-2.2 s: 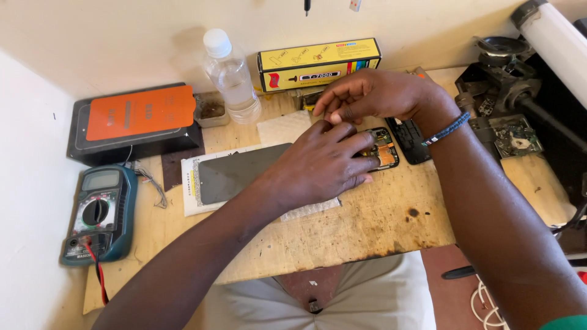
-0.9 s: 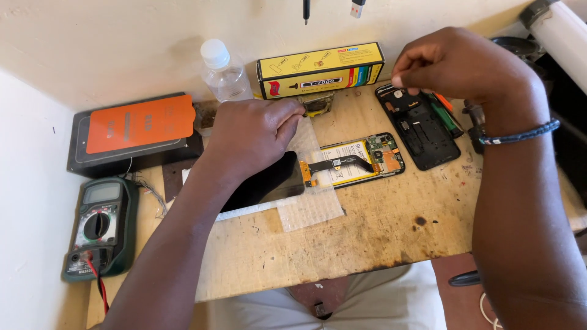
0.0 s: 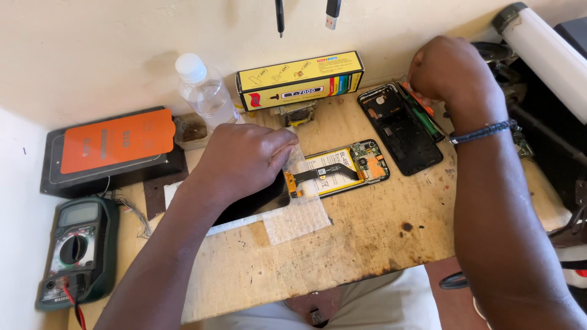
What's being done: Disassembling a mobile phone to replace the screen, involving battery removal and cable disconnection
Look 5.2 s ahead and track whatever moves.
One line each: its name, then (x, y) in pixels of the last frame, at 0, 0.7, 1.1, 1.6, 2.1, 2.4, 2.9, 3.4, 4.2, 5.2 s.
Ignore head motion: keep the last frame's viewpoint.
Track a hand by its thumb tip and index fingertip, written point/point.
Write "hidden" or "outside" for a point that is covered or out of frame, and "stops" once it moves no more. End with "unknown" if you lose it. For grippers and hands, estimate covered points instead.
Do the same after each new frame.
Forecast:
metal tweezers: hidden hidden hidden (437, 91) (395, 70) (396, 75) (361, 106) (365, 103) (361, 111) (350, 119)
opened phone body with battery: (341, 170) (341, 170) (341, 170) (341, 170) (350, 166) (352, 167) (349, 168) (347, 167) (341, 167) (344, 182)
replacement phone screen with flex cable: (251, 202) (251, 202) (251, 202) (251, 202) (251, 202) (251, 202) (251, 202) (251, 202) (220, 197) (212, 190)
left hand: (286, 145)/(289, 144) (288, 149)/(290, 147) (289, 149)/(289, 149) (332, 168)/(317, 159) (371, 206)/(354, 153) (375, 209)/(367, 151) (372, 202)/(359, 157) (366, 193)/(362, 155) (346, 186)/(319, 147) (327, 168)/(329, 162)
right hand: (436, 84)/(419, 93) (423, 80)/(399, 80) (413, 80)/(419, 79) (428, 51)/(434, 53) (428, 29)/(430, 35) (409, 38)/(412, 35) (368, 70)/(366, 76) (364, 85)/(364, 86) (358, 102)/(351, 91) (346, 122)/(346, 114)

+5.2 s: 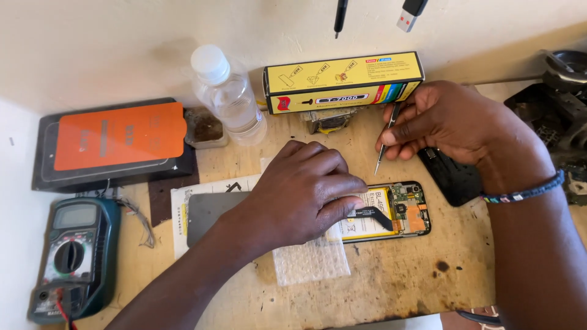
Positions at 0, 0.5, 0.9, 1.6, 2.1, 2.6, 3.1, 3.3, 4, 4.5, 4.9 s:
metal tweezers: (389, 133) (381, 139) (380, 142) stops
left hand: (360, 202)/(362, 191) (371, 220)/(371, 208) (365, 214)/(369, 202) (364, 218)/(371, 210) (361, 223)/(374, 212) (363, 225)/(375, 215) (361, 225)/(375, 217) (362, 228)/(375, 216) (363, 232)/(374, 216) stops
right hand: (385, 138)/(385, 127) (379, 145)/(378, 132) (377, 148)/(376, 134) (374, 150)/(375, 138) (373, 149)/(376, 133) (371, 149)/(379, 140) (370, 151)/(381, 146) (369, 150)/(382, 144) (372, 153)/(379, 144) stops

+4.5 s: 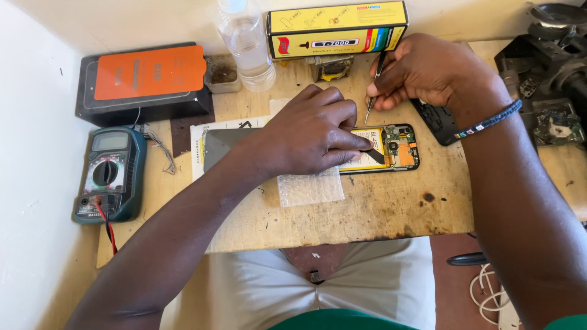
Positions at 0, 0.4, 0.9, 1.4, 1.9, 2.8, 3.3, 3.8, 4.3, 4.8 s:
metal tweezers: (375, 85) (374, 86) (373, 86) (376, 84) (380, 81) (396, 73) (392, 74) stops
left hand: (358, 158)/(369, 149) (358, 158)/(369, 149) (358, 159)/(370, 149) (367, 181)/(353, 121) (364, 181)/(345, 124) (366, 181)/(355, 121) stops
right hand: (367, 93)/(374, 86) (367, 94)/(374, 84) (366, 94)/(374, 85) (370, 91)/(378, 81) (374, 83)/(379, 72) (393, 82)/(390, 69) (390, 83)/(386, 73) stops

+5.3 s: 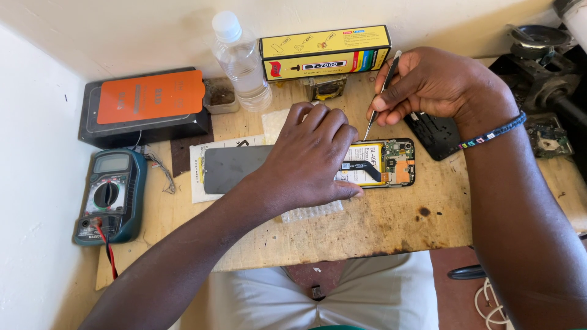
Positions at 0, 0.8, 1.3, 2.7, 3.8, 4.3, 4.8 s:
left hand: (360, 197)/(350, 138) (361, 194)/(345, 139) (361, 192)/(376, 133) (363, 195)/(385, 152) stops
right hand: (380, 103)/(376, 93) (374, 106)/(375, 95) (369, 111)/(370, 98) stops

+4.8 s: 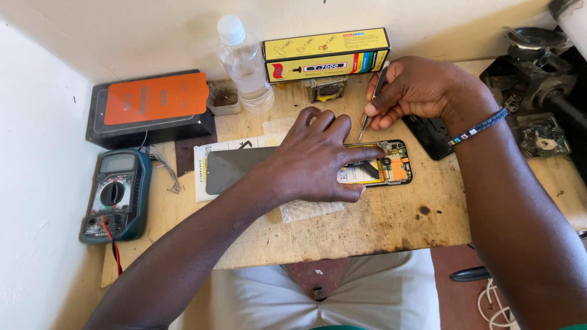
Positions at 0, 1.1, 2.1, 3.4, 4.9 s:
metal tweezers: (373, 101) (373, 99) (373, 100) (373, 101) (396, 81)
left hand: (364, 192)/(386, 152) (364, 192)/(385, 152) (364, 192)/(385, 152) (364, 192)/(386, 153) (225, 55)/(234, 83)
right hand: (369, 111)/(370, 99) (369, 112)/(370, 100) (369, 112)/(370, 100) (369, 112)/(369, 100) (390, 92)/(387, 91)

